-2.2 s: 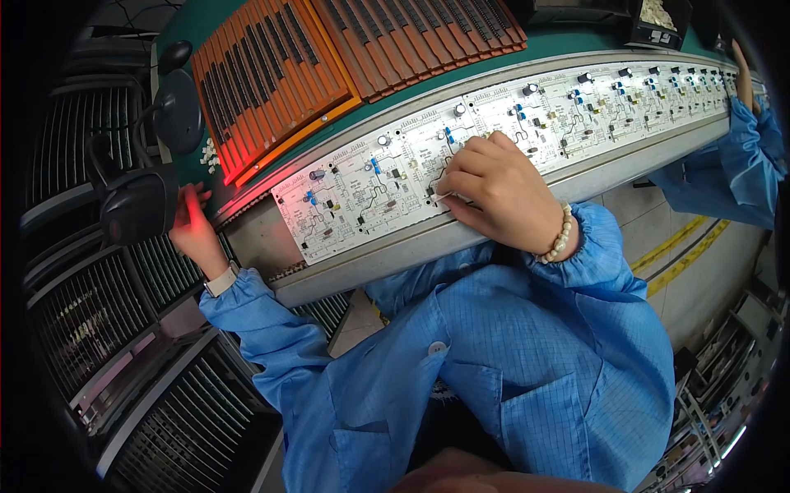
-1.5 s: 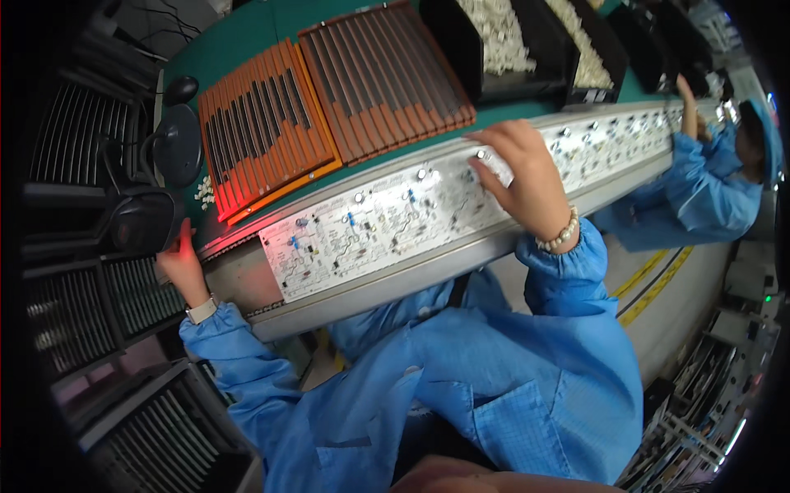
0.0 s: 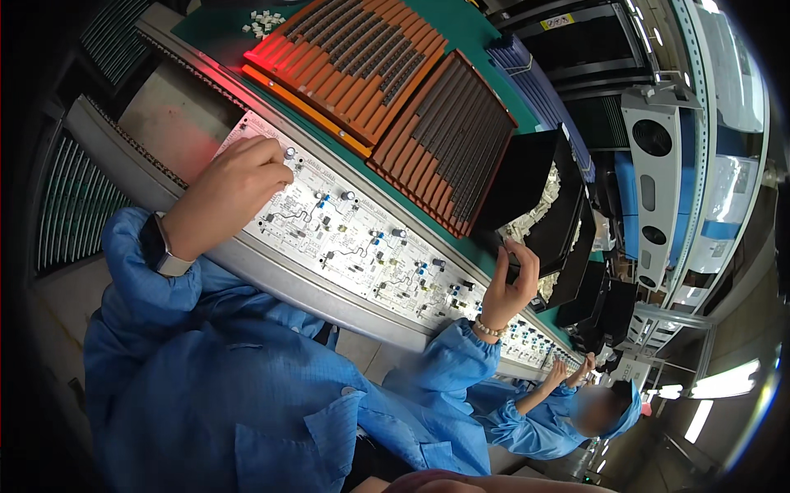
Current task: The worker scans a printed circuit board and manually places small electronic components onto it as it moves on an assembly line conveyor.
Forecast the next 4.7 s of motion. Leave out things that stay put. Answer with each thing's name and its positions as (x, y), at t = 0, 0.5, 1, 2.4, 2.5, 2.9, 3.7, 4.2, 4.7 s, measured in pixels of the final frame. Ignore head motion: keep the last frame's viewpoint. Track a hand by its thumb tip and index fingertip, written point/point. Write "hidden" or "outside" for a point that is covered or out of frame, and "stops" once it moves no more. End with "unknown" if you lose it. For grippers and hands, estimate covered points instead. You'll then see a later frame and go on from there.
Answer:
left hand: (277, 190)/(281, 179) (278, 189)/(276, 184) (242, 125)/(245, 113) (238, 30)/(243, 20) (224, 35)/(230, 25) (227, 140)/(232, 130) (236, 154)/(236, 155) (203, 140)/(213, 120) (181, 129)/(179, 131)
right hand: (504, 249)/(510, 243) (499, 252)/(504, 246) (500, 253)/(511, 246) (291, 240)/(293, 235) (293, 246)/(293, 233) (522, 238)/(545, 226) (483, 242)/(511, 224) (490, 244)/(519, 224) (514, 246)/(520, 232)

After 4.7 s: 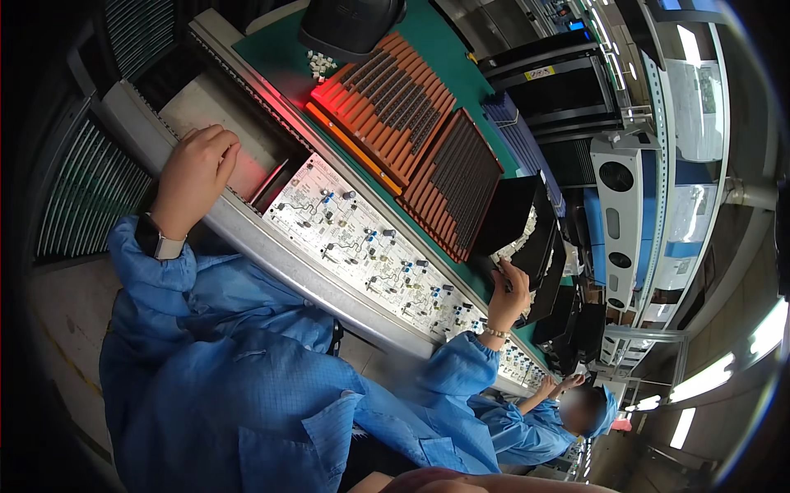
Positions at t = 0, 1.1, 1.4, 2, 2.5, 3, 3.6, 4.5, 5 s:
left hand: (232, 147)/(227, 147) (229, 146)/(225, 147) (231, 143)/(224, 147) (232, 146)/(226, 149) (231, 143)/(225, 146) (217, 133)/(214, 133) (204, 114)/(201, 114) (188, 95)/(185, 99) unknown
right hand: (499, 270)/(504, 258) (336, 256)/(339, 246) (312, 235)/(315, 228) (296, 228)/(301, 226) (297, 226)/(303, 215) (230, 250)/(256, 190) (206, 238)/(239, 180) (206, 209)/(242, 178) (209, 210)/(241, 182)

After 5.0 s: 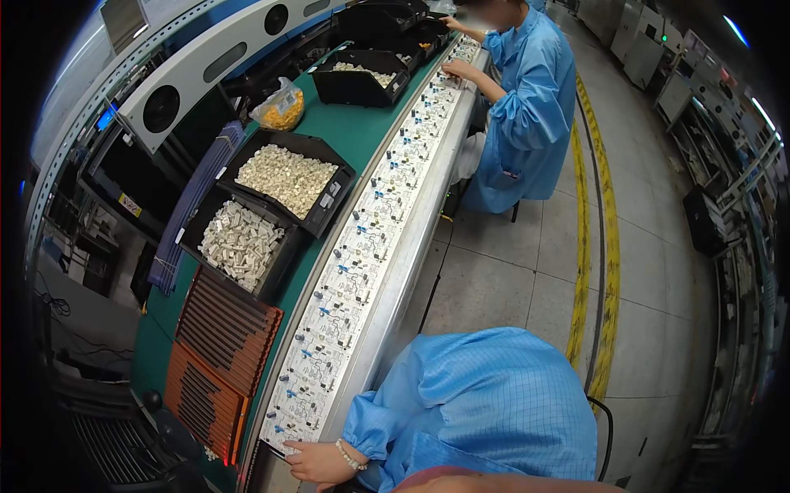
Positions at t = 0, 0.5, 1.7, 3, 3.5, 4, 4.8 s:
white printed circuit board: hidden hidden hidden outside (234, 485) (244, 473) (239, 471)
right hand: (322, 489)/(299, 472) (324, 478)/(304, 463) (326, 476)/(297, 461) (244, 451)/(244, 453) (222, 450)/(215, 449) (219, 429)/(214, 424) (231, 424)/(225, 416)

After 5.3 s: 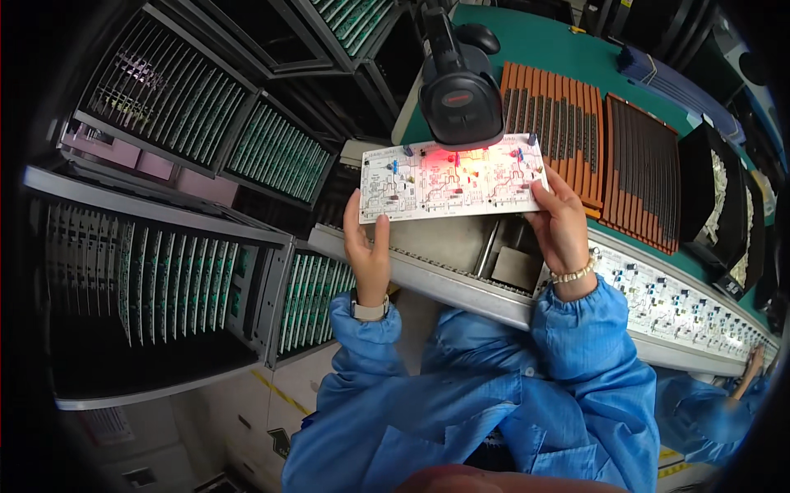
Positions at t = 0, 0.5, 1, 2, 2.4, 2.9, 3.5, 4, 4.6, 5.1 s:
white printed circuit board: (452, 180) (420, 181) (412, 161) (396, 165) (413, 156) (454, 153) (495, 147) (515, 148) (451, 236) (451, 235)
left hand: (381, 217)/(356, 190) (351, 214)/(335, 193) (350, 196)/(337, 177) (334, 201)/(317, 182) (331, 198)/(326, 172) (368, 205)/(363, 169) (422, 207)/(403, 155) (439, 197)/(424, 145) (358, 220)/(361, 203) (360, 218)/(362, 203)
right hand: (533, 180)/(526, 160) (496, 194)/(500, 157) (498, 170)/(493, 138) (484, 176)/(481, 141) (499, 165)/(498, 131) (551, 158)/(545, 128) (588, 158)/(585, 135) (608, 157)/(601, 138) (513, 286)/(533, 265) (509, 287)/(526, 263)

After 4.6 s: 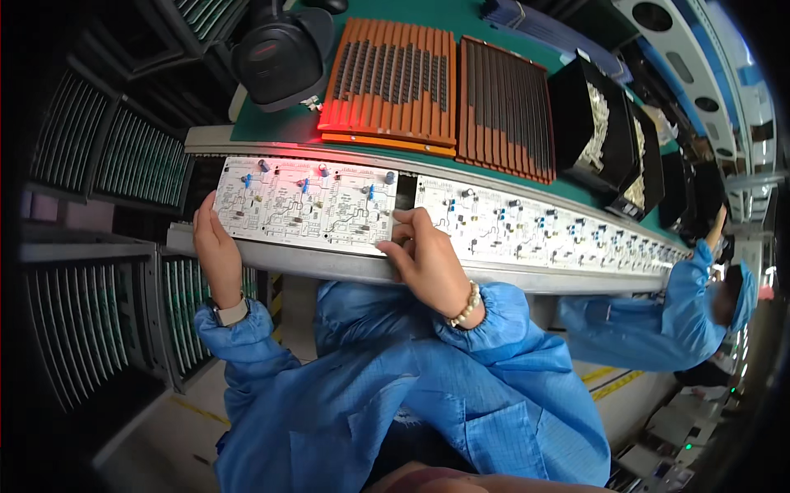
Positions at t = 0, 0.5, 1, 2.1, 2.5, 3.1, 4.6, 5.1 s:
white printed circuit board: (305, 205) (300, 206) (299, 205) (302, 204) (298, 207) (322, 206) stops
left hand: (213, 209)/(215, 190) (216, 206)/(216, 189) (218, 207)/(218, 189) (232, 202)/(224, 193) (240, 199)/(231, 192) (404, 135)/(413, 112) (393, 222)/(396, 212) (395, 216)/(399, 205)
right hand: (381, 244)/(399, 218) (378, 246)/(392, 217) (380, 244)/(395, 201) (389, 243)/(394, 213) (517, 188)/(530, 169) (533, 191)/(541, 166) (498, 225)/(501, 214) (463, 234)/(465, 227)

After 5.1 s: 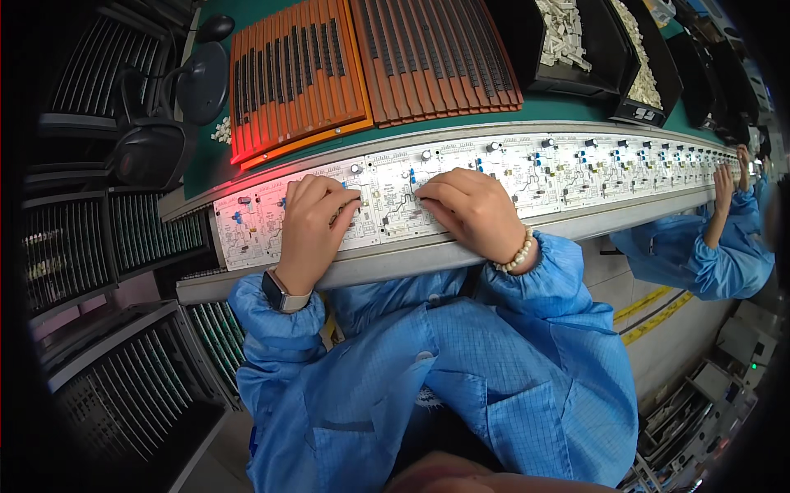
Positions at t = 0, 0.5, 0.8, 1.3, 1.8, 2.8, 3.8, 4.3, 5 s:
left hand: (351, 207)/(349, 195) (356, 206)/(356, 197) (359, 215)/(361, 203) (311, 119)/(313, 96) (300, 112)/(300, 94) (309, 104)/(304, 95) (308, 115)/(308, 111) (317, 105)/(311, 96) (388, 153)/(384, 143)
right hand: (427, 204)/(426, 195) (425, 203)/(422, 193) (425, 203)/(422, 193) (426, 199)/(423, 188) (430, 199)/(423, 189) (361, 241)/(352, 234) (348, 231)/(345, 227) (356, 250)/(341, 228) (341, 247)/(291, 219)

